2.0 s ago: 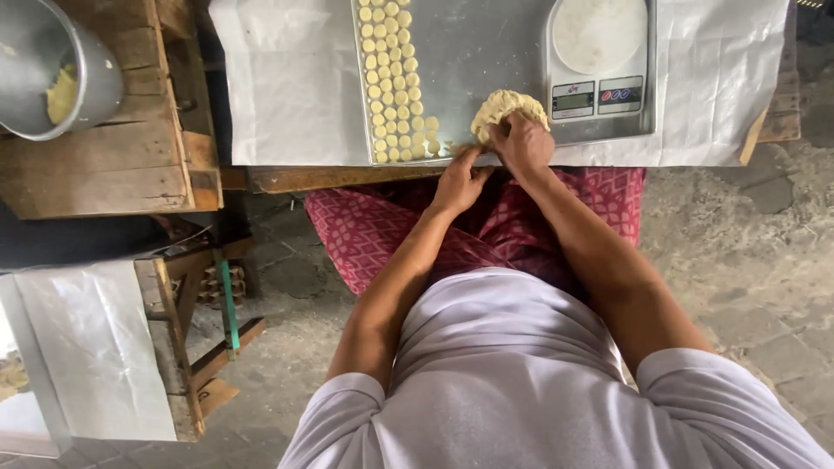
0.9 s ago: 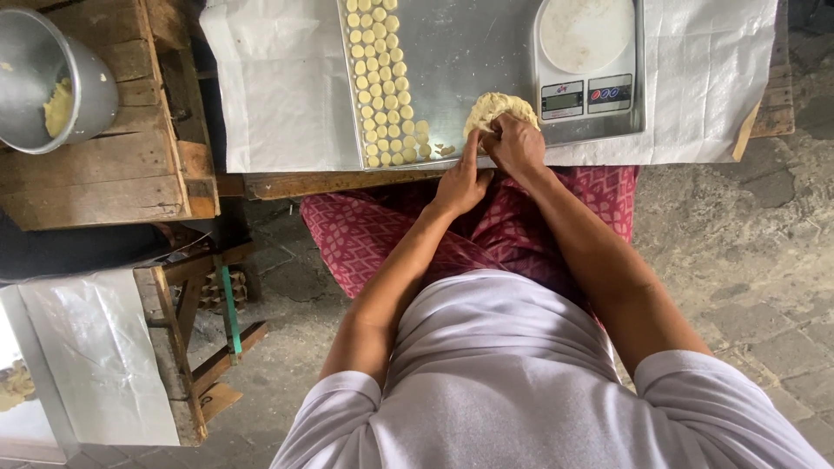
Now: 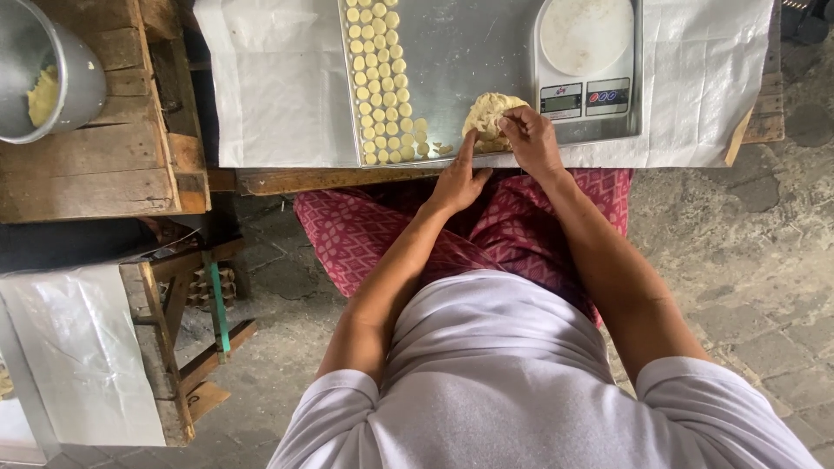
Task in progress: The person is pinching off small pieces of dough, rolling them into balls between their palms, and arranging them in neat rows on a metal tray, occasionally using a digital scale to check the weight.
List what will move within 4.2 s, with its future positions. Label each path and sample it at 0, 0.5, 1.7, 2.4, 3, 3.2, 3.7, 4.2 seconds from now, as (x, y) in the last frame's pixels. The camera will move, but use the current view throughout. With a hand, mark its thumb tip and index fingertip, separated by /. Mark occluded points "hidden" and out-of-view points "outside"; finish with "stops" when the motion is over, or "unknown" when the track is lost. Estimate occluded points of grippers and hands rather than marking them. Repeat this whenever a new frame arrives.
small yellow dough piece: (502, 124) hidden (470, 149) (468, 148) (470, 151) hidden hidden hidden
left hand: (488, 168)/(472, 126) (479, 145)/(486, 146) (470, 145)/(480, 155) (468, 144)/(480, 154) (473, 147)/(485, 154) (457, 142)/(464, 144) stops
right hand: (503, 118)/(502, 116) (483, 148)/(486, 140) (478, 157)/(477, 149) (480, 164)/(475, 143) (480, 156)/(475, 145) (485, 133)/(496, 121) (483, 132)/(495, 128) (479, 127)/(498, 128)

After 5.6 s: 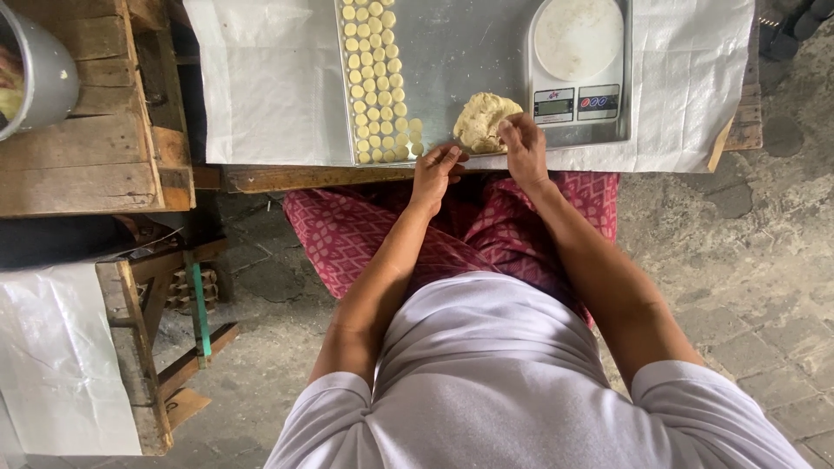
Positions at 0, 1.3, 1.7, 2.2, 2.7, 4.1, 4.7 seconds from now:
small yellow dough piece: hidden (470, 143) (470, 144) (470, 145) hidden (562, 58) hidden
left hand: (456, 147)/(461, 148) (468, 143)/(474, 142) (472, 144)/(484, 148) (464, 145)/(474, 144) (465, 159)/(467, 146) (454, 147)/(454, 143) (469, 131)/(477, 118)
right hand: (502, 119)/(498, 125) (473, 151)/(472, 143) (476, 150)/(469, 146) (469, 152)/(472, 144) (555, 73)/(551, 69) (566, 64)/(560, 53) (469, 147)/(463, 129)

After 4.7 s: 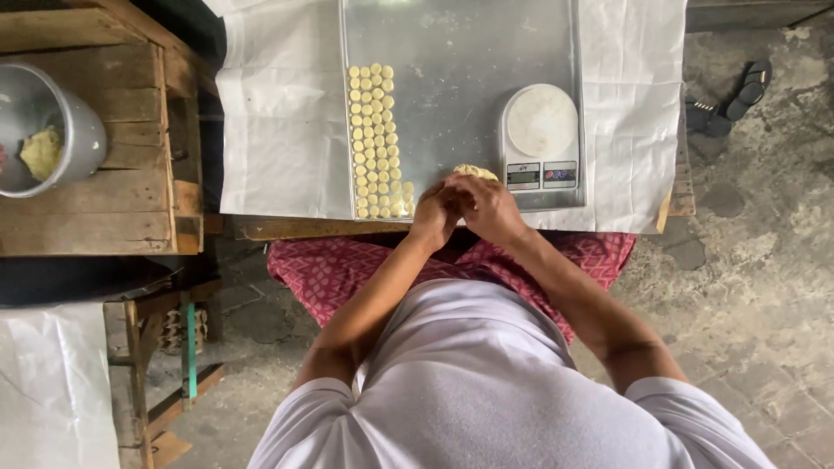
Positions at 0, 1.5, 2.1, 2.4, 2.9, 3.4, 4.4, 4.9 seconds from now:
left hand: (452, 185)/(460, 175) (414, 230)/(416, 155) (392, 172)/(453, 135) (387, 186)/(427, 124) (400, 163)/(450, 135) (412, 185)/(448, 146) (399, 161)/(457, 138) (416, 164)/(464, 151)
right hand: (453, 198)/(448, 182) (421, 210)/(427, 137) (425, 214)/(433, 138) (423, 194)/(434, 112) (430, 218)/(442, 145) (419, 217)/(434, 154) (431, 180)/(446, 116) (435, 179)/(454, 118)

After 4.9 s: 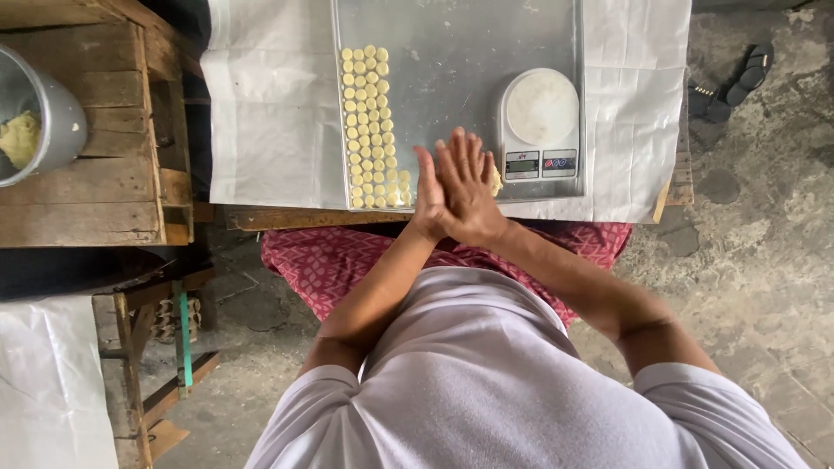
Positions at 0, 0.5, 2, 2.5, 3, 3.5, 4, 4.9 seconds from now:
small yellow dough piece: hidden (481, 188) (458, 153) (427, 145) (408, 141) (405, 157) stops
large lump of dough: (494, 180) (494, 180) (494, 180) (494, 180) (494, 180) (494, 180) (494, 180) (468, 163)
left hand: (414, 150)/(464, 135) (404, 141)/(479, 122) (460, 162)/(464, 158) (443, 183)/(420, 163) (431, 206)/(426, 194) (428, 204)/(423, 193) (460, 194)/(455, 181) (458, 204)/(458, 181)
right hand: (434, 165)/(454, 100) (451, 184)/(448, 156) (465, 168)/(466, 155) (451, 184)/(446, 179) (428, 148)/(422, 144) (421, 140)/(409, 136) (468, 189)/(475, 189) (481, 182)/(469, 184)

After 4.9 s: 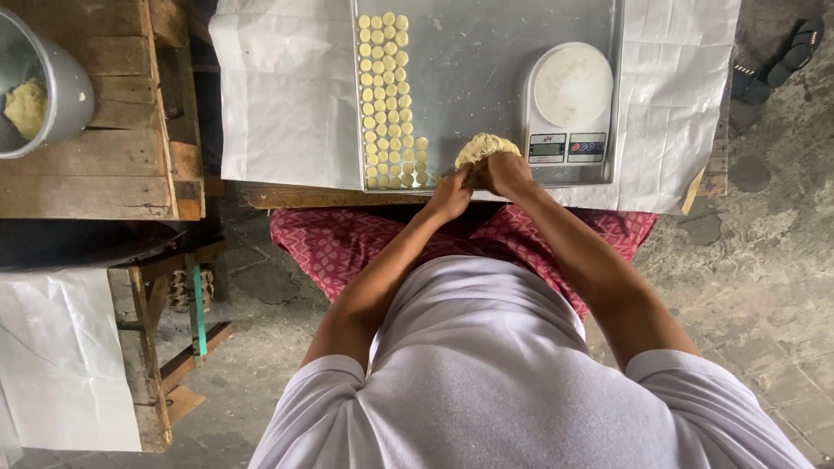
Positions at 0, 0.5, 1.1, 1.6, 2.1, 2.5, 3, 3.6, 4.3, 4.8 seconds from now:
small yellow dough piece: hidden hidden hidden (508, 165) (491, 174) (486, 167) (549, 125) (551, 87) (547, 88) (515, 124)
large lump of dough: (487, 151) (498, 153) (506, 152) (505, 160) (503, 171) stops
left hand: (473, 185)/(475, 161) (501, 178)/(497, 149) (499, 180)/(496, 175) (482, 175)/(481, 150) (491, 174)/(491, 175) (484, 169)/(486, 172) (473, 167)/(476, 165) (473, 170)/(475, 166) (472, 177)/(473, 170) (471, 148)/(480, 152)
right hand: (499, 162)/(486, 163) (498, 168)/(498, 163) (498, 175)/(498, 174) (508, 164)/(506, 164) (490, 178)/(492, 169) (487, 171)/(488, 168) (556, 117)/(550, 118) (590, 98)/(587, 93) (549, 97)/(545, 83) (503, 131)/(500, 125)

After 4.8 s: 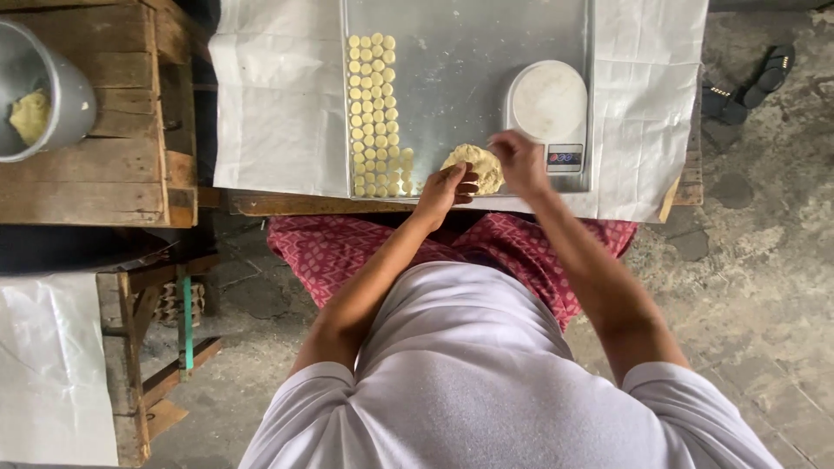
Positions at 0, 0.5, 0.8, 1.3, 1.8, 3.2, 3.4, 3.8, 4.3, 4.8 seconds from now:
small yellow dough piece: (503, 141) (468, 179) hidden hidden hidden hidden hidden hidden hidden hidden
left hand: (462, 162)/(471, 167) (471, 177)/(471, 166) (465, 174)/(474, 165) (474, 180)/(478, 147) (432, 150)/(467, 117) (423, 144)/(464, 119) (463, 160)/(486, 123) (432, 142)/(484, 117) (428, 149)/(477, 131) (445, 162)/(494, 145)
right hand: (492, 147)/(488, 141) (464, 184)/(462, 169) (473, 183)/(470, 180) (468, 128)/(470, 98) (439, 158)/(451, 100) (440, 208)/(458, 144) (442, 169)/(469, 93) (435, 207)/(443, 129) (438, 230)/(440, 155) (429, 226)/(436, 147)

